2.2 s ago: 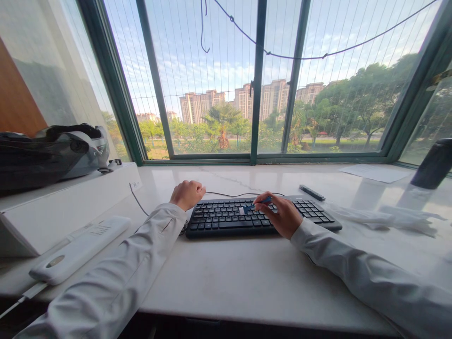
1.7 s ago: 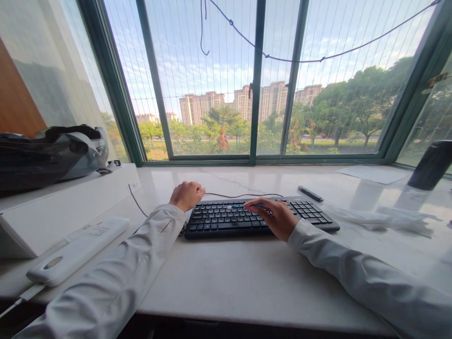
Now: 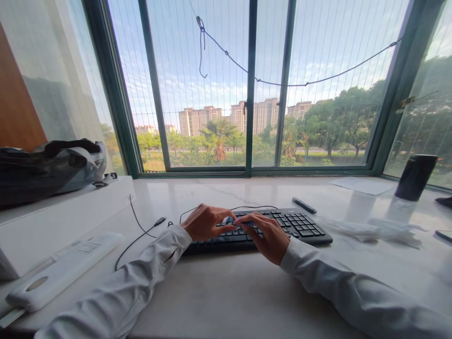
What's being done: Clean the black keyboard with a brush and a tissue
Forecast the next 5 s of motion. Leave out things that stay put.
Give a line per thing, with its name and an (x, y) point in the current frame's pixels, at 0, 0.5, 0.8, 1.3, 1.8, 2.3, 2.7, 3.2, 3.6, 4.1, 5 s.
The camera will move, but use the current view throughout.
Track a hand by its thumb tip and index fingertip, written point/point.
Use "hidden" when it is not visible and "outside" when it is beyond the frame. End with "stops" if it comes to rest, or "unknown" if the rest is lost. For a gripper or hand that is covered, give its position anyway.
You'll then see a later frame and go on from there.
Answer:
small blue cleaning brush: (234, 221) (213, 202) (210, 202) (215, 209) (213, 212) (196, 212) (190, 206) (195, 209) (188, 205) (199, 206) (186, 194)
left hand: (234, 228)/(234, 221) (223, 207)/(222, 209) (222, 205)/(223, 212) (225, 212)/(222, 215) (220, 217)/(215, 219) (199, 218)/(194, 218) (193, 212)/(189, 212) (201, 215)/(195, 216) (192, 210)/(188, 211) (204, 208)/(200, 213) (194, 198)/(189, 200)
right hand: (244, 226)/(235, 225) (247, 220)/(242, 211) (246, 222)/(242, 216) (245, 224)/(242, 220) (244, 225)/(241, 224) (244, 223)/(241, 224) (244, 223)/(242, 223) (245, 223)/(242, 224) (244, 223)/(242, 225) (244, 224)/(242, 225) (246, 220)/(245, 222)

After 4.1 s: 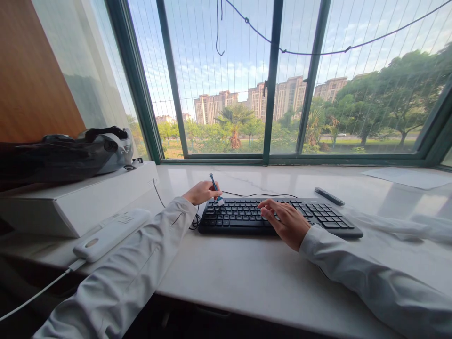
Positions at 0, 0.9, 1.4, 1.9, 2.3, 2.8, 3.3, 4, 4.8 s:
small blue cleaning brush: (216, 190) (204, 179) (206, 183) (200, 187) (194, 190) (199, 201) (203, 201) (200, 198) (192, 193)
left hand: (221, 193)/(218, 197) (211, 183)/(207, 185) (214, 183)/(210, 187) unknown
right hand: (261, 210)/(259, 211) (264, 206)/(262, 208) (272, 198)/(271, 200) (276, 191)/(277, 196) stops

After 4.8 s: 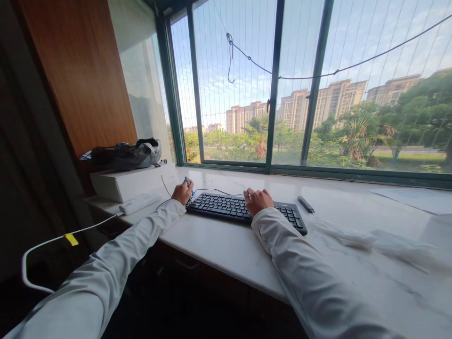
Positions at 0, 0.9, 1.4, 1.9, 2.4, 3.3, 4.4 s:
small blue cleaning brush: (189, 186) (190, 185) (189, 185) (204, 174) (205, 185) stops
left hand: (194, 184)/(194, 185) (193, 184)/(193, 185) (194, 185)/(193, 186) (207, 170)/(205, 176) (210, 182)/(208, 187) stops

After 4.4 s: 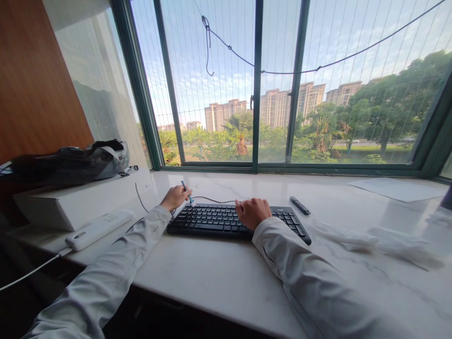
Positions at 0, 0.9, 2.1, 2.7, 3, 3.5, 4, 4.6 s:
small blue cleaning brush: (187, 192) (194, 191) (201, 187) (214, 197) (219, 200) (241, 205) (247, 209) (248, 195)
left hand: (191, 191)/(190, 197) (199, 188)/(199, 193) (205, 188)/(206, 189) (219, 199)/(219, 199) (221, 203)/(222, 203) (201, 189)/(199, 197) (189, 191)/(188, 198) (189, 193)/(189, 198)
right hand: (236, 202)/(243, 213) (236, 202)/(243, 212) (233, 204)/(240, 210) (227, 211)/(233, 204) (226, 209)/(230, 206) (237, 206)/(238, 202) (242, 204)/(241, 202) (242, 195)/(241, 197)

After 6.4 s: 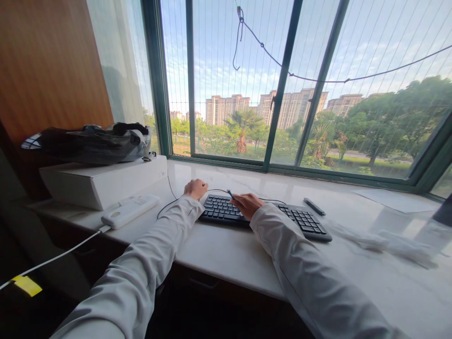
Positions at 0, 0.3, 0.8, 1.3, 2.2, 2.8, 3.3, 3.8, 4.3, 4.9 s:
small blue cleaning brush: (234, 199) (240, 192) (233, 195) (232, 199) (226, 207) (228, 203) (226, 206) (234, 198) (231, 200) (230, 202)
right hand: (231, 201)/(233, 206) (237, 192)/(234, 193) (231, 195)/(228, 200) (228, 197)/(227, 200) (220, 204)/(223, 213) (223, 200)/(223, 204) (219, 205)/(222, 211) (227, 197)/(227, 201) (225, 200)/(226, 205) (225, 200)/(225, 206)

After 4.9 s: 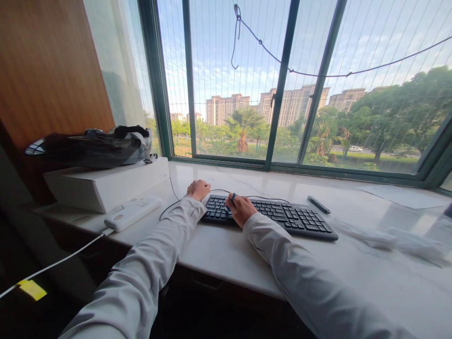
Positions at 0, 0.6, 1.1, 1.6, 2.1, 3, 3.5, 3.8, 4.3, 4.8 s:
small blue cleaning brush: (232, 202) (229, 207) (238, 196) (235, 196) (236, 197) (249, 198) (257, 198) (264, 197) (271, 200) (261, 200)
right hand: (227, 200)/(227, 206) (224, 201)/(227, 211) (234, 194)/(233, 199) (233, 197)/(231, 199) (235, 198)/(233, 200) (248, 198)/(247, 200) (256, 198)/(257, 200) (263, 198)/(263, 200) (268, 201)/(269, 201) (261, 201)/(260, 205)

